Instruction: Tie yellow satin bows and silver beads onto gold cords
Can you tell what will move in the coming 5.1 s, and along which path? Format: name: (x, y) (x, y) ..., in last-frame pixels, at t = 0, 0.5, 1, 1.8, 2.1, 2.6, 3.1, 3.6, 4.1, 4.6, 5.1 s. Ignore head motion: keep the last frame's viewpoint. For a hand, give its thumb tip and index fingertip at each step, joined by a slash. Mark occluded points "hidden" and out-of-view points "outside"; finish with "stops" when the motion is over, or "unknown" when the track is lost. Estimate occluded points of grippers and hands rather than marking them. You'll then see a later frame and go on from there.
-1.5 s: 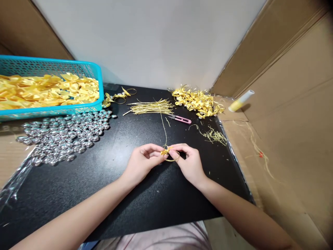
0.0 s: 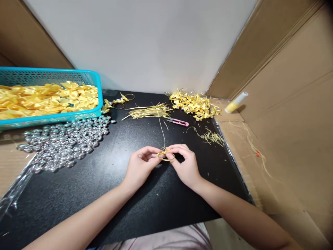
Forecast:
yellow satin bow with silver bead: (163, 153) (164, 153) (165, 152) (164, 154) (164, 153) (165, 153) (164, 152) (166, 154) (166, 154) (164, 154) (146, 138)
short gold cord: (165, 160) (166, 160) (167, 161) (165, 161) (165, 161) (165, 162) (161, 161) (166, 156) (166, 158) (160, 155) (142, 139)
long thin yellow thread: (162, 130) (162, 130) (162, 130) (162, 130) (162, 130) (162, 130) (162, 130) (162, 130) (162, 130) (158, 135) (159, 159)
left hand: (167, 156)/(161, 155) (167, 158)/(162, 156) (165, 155)/(161, 155) (168, 159)/(163, 153) (168, 158)/(164, 153) (169, 158)/(164, 154) (164, 155)/(160, 153) (163, 160)/(167, 161) (162, 160)/(166, 162) (164, 157)/(161, 156) (146, 140)/(142, 139)
right hand: (168, 154)/(165, 156) (169, 154)/(168, 157) (169, 154)/(167, 157) (168, 154)/(168, 157) (168, 154)/(167, 157) (169, 155)/(167, 157) (165, 160)/(166, 164) (168, 155)/(163, 153) (168, 155)/(167, 157) (165, 159)/(168, 168) (175, 183)/(177, 184)

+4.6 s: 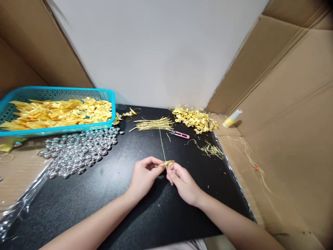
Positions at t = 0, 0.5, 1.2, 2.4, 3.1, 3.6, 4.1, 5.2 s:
yellow satin bow with silver bead: (168, 164) (151, 148) (140, 131) (152, 84) (157, 89) (157, 90) (155, 96) (162, 106)
short gold cord: (163, 165) (149, 149) hidden (138, 87) (144, 86) (145, 90) (151, 105) (154, 160)
long thin yellow thread: (162, 146) (163, 168) (179, 143) hidden (161, 132) (171, 97) (165, 128) (170, 137)
left hand: (167, 167)/(165, 167) (152, 150)/(148, 149) (139, 134)/(134, 132) (148, 86)/(143, 87) (152, 90)/(148, 91) (153, 90)/(148, 91) (160, 99)/(153, 97) (162, 106)/(159, 104)
right hand: (168, 169)/(170, 178) (177, 190)/(179, 193) (238, 153)/(234, 163) (149, 105)/(155, 96) (152, 95)/(156, 95) (178, 90)/(182, 100) (163, 98)/(161, 100) (163, 112)/(164, 106)

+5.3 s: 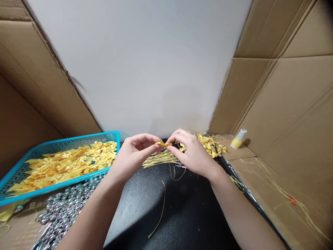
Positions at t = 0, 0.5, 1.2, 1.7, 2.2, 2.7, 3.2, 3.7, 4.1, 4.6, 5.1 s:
yellow satin bow with silver bead: (164, 144) (166, 144) (166, 143) (179, 154) (181, 157) (180, 159) (175, 158) (177, 156) (178, 155) (177, 154) (153, 146)
long thin yellow thread: (178, 178) (179, 177) (201, 172) (204, 171) (204, 171) (181, 153) (189, 161) (191, 160) (191, 160) (179, 144) (171, 140)
left hand: (164, 146)/(161, 145) (165, 145)/(162, 151) (164, 143)/(159, 150) (176, 151)/(166, 157) (181, 155)/(174, 150) (179, 157)/(173, 155) (175, 152)/(173, 152) (179, 156)/(176, 147) (179, 155)/(175, 145) (177, 155)/(172, 145) (156, 147)/(155, 141)
right hand: (169, 147)/(168, 148) (167, 144)/(169, 151) (174, 137)/(186, 152) (173, 140)/(192, 146) (173, 143)/(191, 147) (178, 143)/(193, 146) (172, 142)/(190, 143) (174, 139)/(191, 143) (175, 137)/(190, 143) (175, 133)/(188, 143) (184, 135)/(198, 142)

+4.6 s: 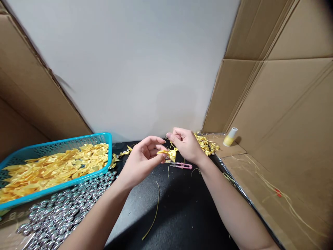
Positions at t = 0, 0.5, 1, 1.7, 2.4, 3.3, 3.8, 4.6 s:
yellow satin bow with silver bead: (169, 154) (145, 147) (121, 140) (171, 181) (182, 243) stops
short gold cord: (157, 212) (157, 212) (157, 212) (157, 212) (157, 212) (172, 228) (176, 220) (175, 221)
long thin yellow thread: (171, 144) (164, 140) (172, 127) (215, 136) (175, 190) (175, 185) stops
left hand: (169, 155)/(165, 145) (148, 148)/(148, 142) (121, 142)/(122, 140) (171, 182)/(171, 178) (170, 237)/(170, 231) (170, 225)/(167, 215) (167, 212)/(167, 217) (170, 217)/(165, 221)
right hand: (167, 134)/(180, 143) (176, 135)/(190, 141) (214, 118)/(213, 125) (248, 105)/(246, 106) (161, 147)/(162, 147) (173, 216)/(180, 213) (184, 214)/(190, 224) (178, 214)/(175, 207)

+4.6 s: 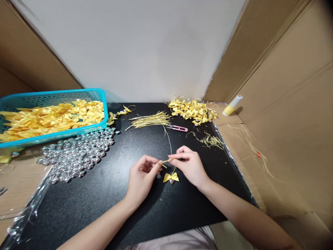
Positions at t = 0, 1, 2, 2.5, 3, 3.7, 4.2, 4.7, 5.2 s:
short gold cord: (165, 161) (161, 161) (158, 163) (160, 165) (161, 165) (157, 172) (159, 170) (160, 175) (159, 175)
left hand: (162, 163)/(158, 165) (160, 161)/(153, 163) (160, 162)/(155, 165) (161, 165)/(156, 168) (163, 165)/(157, 169) (161, 164)/(153, 165) (164, 168)/(162, 167) (163, 167)/(164, 171) (162, 166)/(164, 171)
right hand: (169, 161)/(167, 156) (170, 163)/(166, 161) (169, 162)/(172, 161) (166, 164)/(171, 161) (166, 164)/(172, 161) (165, 164)/(164, 163) (169, 162)/(167, 167) (168, 162)/(163, 163) (167, 163)/(164, 164)

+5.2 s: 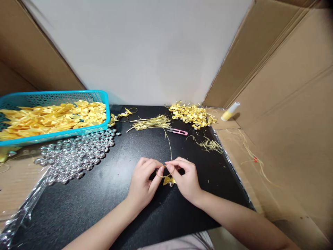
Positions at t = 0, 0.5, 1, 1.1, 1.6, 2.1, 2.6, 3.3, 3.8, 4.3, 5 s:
yellow satin bow with silver bead: (170, 181) (170, 181) (168, 172) (166, 167) (165, 161) (166, 161) (166, 163) (165, 162) (164, 161) (165, 167) (162, 169)
short gold cord: (163, 176) (169, 166) (174, 166) (175, 174) (166, 179) (167, 178) (166, 175) (165, 174) (166, 170) (168, 167) (165, 168)
left hand: (163, 169)/(165, 173) (169, 181)/(168, 174) (165, 171)/(163, 174) (165, 166)/(160, 169) (166, 166)/(164, 163) (166, 167)/(165, 165) (170, 171)/(166, 165) (168, 168)/(168, 168) (164, 166)/(165, 167) (165, 171)/(167, 173) (164, 170)/(165, 176)
right hand: (168, 166)/(164, 167) (172, 159)/(171, 163) (176, 159)/(175, 163) (178, 161)/(176, 166) (172, 165)/(169, 167) (172, 163)/(169, 166) (171, 163)/(168, 166) (170, 164)/(166, 167) (165, 170)/(165, 174) (170, 165)/(167, 165) (167, 164)/(169, 171)

